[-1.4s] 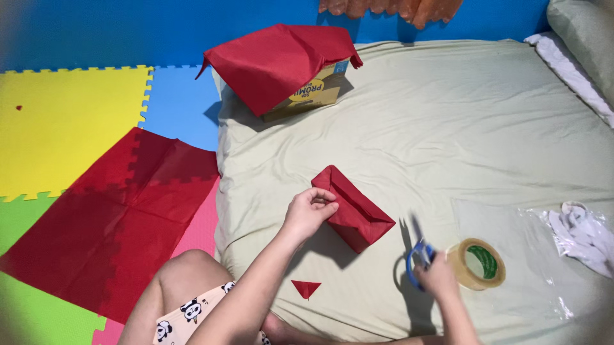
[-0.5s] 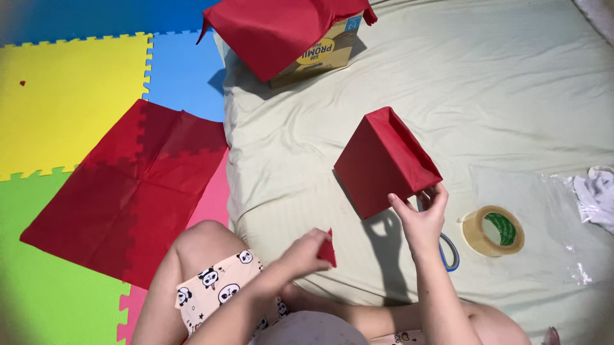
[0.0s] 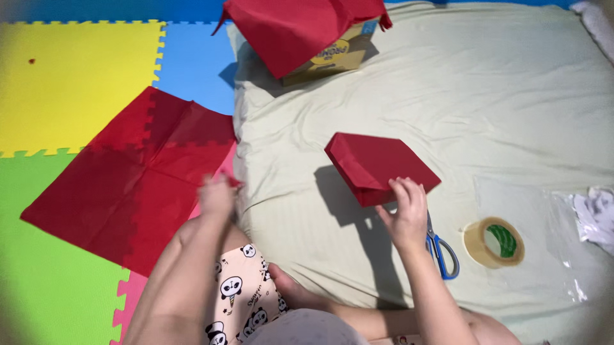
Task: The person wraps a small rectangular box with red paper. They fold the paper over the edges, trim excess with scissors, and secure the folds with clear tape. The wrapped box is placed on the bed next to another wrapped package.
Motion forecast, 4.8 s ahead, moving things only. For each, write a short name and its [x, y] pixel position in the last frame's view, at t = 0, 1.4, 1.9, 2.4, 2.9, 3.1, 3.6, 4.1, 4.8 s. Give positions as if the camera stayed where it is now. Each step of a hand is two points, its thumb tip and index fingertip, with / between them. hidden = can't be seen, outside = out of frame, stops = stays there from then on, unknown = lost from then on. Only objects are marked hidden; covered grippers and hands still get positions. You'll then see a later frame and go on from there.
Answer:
small box wrapped in red paper: [380, 169] [358, 196] stops
roll of clear tape: [494, 242] [494, 242] [499, 244] [459, 221] [435, 237] [445, 256] [426, 262] [417, 276] [387, 258]
red paper scraps: [231, 183] [217, 202] stops
left hand: [229, 187]/[223, 177] [352, 207]/[338, 180] [372, 237]/[384, 213] [401, 261]/[389, 201] [405, 273]/[382, 186] [396, 281]/[388, 198] [387, 285]/[388, 206] [371, 302]/[384, 219] [371, 263]/[370, 224]
right hand: [379, 207]/[392, 181] [408, 212]/[419, 196] [465, 252]/[480, 246] [454, 245]/[446, 239] [420, 264]/[409, 248] [459, 245]/[449, 229] [426, 246]/[425, 247] [425, 234]/[424, 242] [387, 238]/[389, 238]

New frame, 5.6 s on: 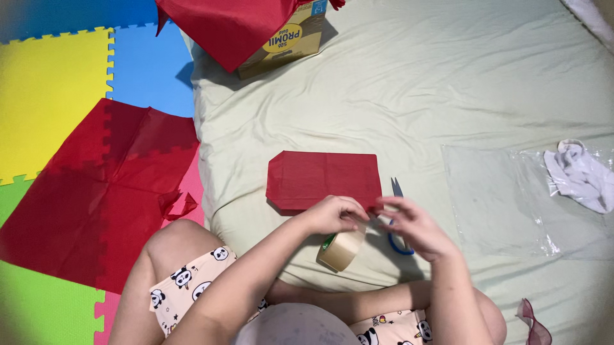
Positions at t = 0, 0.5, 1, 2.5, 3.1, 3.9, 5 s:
blue-handled scissors: [400, 206] [400, 215] [425, 252] [401, 234] [404, 234] [397, 233] [428, 243]
left hand: [354, 228]/[366, 219] [348, 219]/[359, 209] [349, 217]/[359, 206] [351, 218]/[361, 207] [351, 218]/[361, 208] [352, 218]/[366, 201] [353, 222]/[356, 171]
right hand: [388, 218]/[382, 203] [395, 235]/[414, 214] [426, 278]/[422, 244] [410, 256]/[397, 235] [415, 257]/[400, 235] [404, 251]/[393, 232] [361, 231]/[361, 215]

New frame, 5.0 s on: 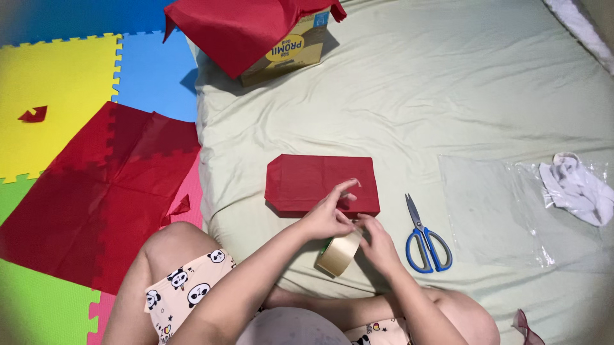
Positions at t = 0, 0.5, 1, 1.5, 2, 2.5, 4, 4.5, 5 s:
small box wrapped in red paper: [321, 184] [321, 184] [321, 184] [321, 184] [321, 184] [344, 171] [353, 203] [348, 201] [346, 198]
roll of clear tape: [339, 252] [432, 222] [416, 230] stops
strip of clear tape: [358, 184] [344, 213] [355, 222] [419, 189] hidden hidden hidden hidden hidden
left hand: [351, 229]/[354, 179] [319, 207]/[349, 215] [332, 200]/[364, 228] [288, 222]/[294, 213] [296, 199]/[290, 209] [323, 188]/[301, 156] [325, 221]/[341, 204] [342, 193]/[335, 186] [345, 180]/[335, 172]
right hand: [359, 239]/[359, 223] [452, 223]/[466, 226] [397, 215]/[370, 211] [398, 197]/[404, 188] [370, 207]/[407, 181] [386, 211]/[441, 191] [369, 222]/[389, 177] [368, 198]/[393, 153] [370, 185]/[395, 145]

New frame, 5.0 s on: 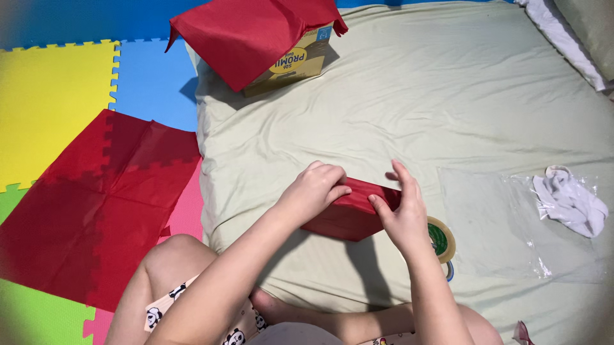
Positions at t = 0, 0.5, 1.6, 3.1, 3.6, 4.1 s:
strip of clear tape: hidden hidden hidden [417, 189] [372, 202] [362, 197]
left hand: [348, 191]/[338, 183] [342, 186]/[335, 173] [355, 241]/[368, 216] [345, 232]/[374, 210] [355, 233]/[379, 213] [348, 234]/[367, 211]
right hand: [372, 197]/[397, 158] [381, 199]/[419, 166] [364, 198]/[402, 154] [416, 196]/[416, 189] [385, 193]/[380, 199] [376, 197]/[377, 203]

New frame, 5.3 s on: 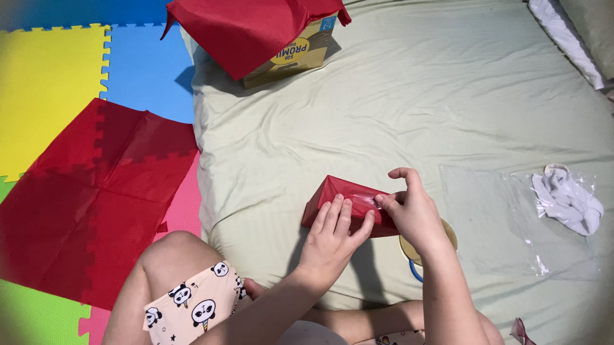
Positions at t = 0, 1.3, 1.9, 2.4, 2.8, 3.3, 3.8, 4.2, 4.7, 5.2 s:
right hand: [379, 197]/[394, 178] [368, 196]/[389, 172] [382, 199]/[404, 181] [357, 200]/[378, 169] [350, 202]/[372, 166] [376, 202]/[374, 173] [353, 187]/[379, 154] [363, 195]/[373, 165] [381, 191]/[388, 164] [359, 181]/[376, 158]

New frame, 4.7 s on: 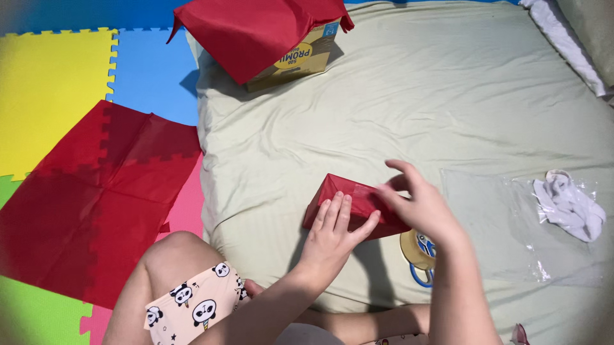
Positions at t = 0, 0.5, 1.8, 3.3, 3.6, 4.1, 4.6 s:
small box wrapped in red paper: [357, 207] [355, 208] [364, 207] [352, 175] [337, 184] [327, 201] [327, 201]
left hand: [346, 233]/[376, 212] [350, 232]/[379, 214] [329, 222]/[301, 176] [279, 167]/[273, 161] [282, 195]/[267, 183] [314, 198]/[316, 175] [305, 196]/[289, 169]
right hand: [382, 192]/[389, 165] [360, 182]/[378, 159] [395, 226]/[434, 180] [380, 233]/[377, 230] [374, 234]/[366, 219] [323, 200]/[327, 180] [346, 200]/[366, 181]

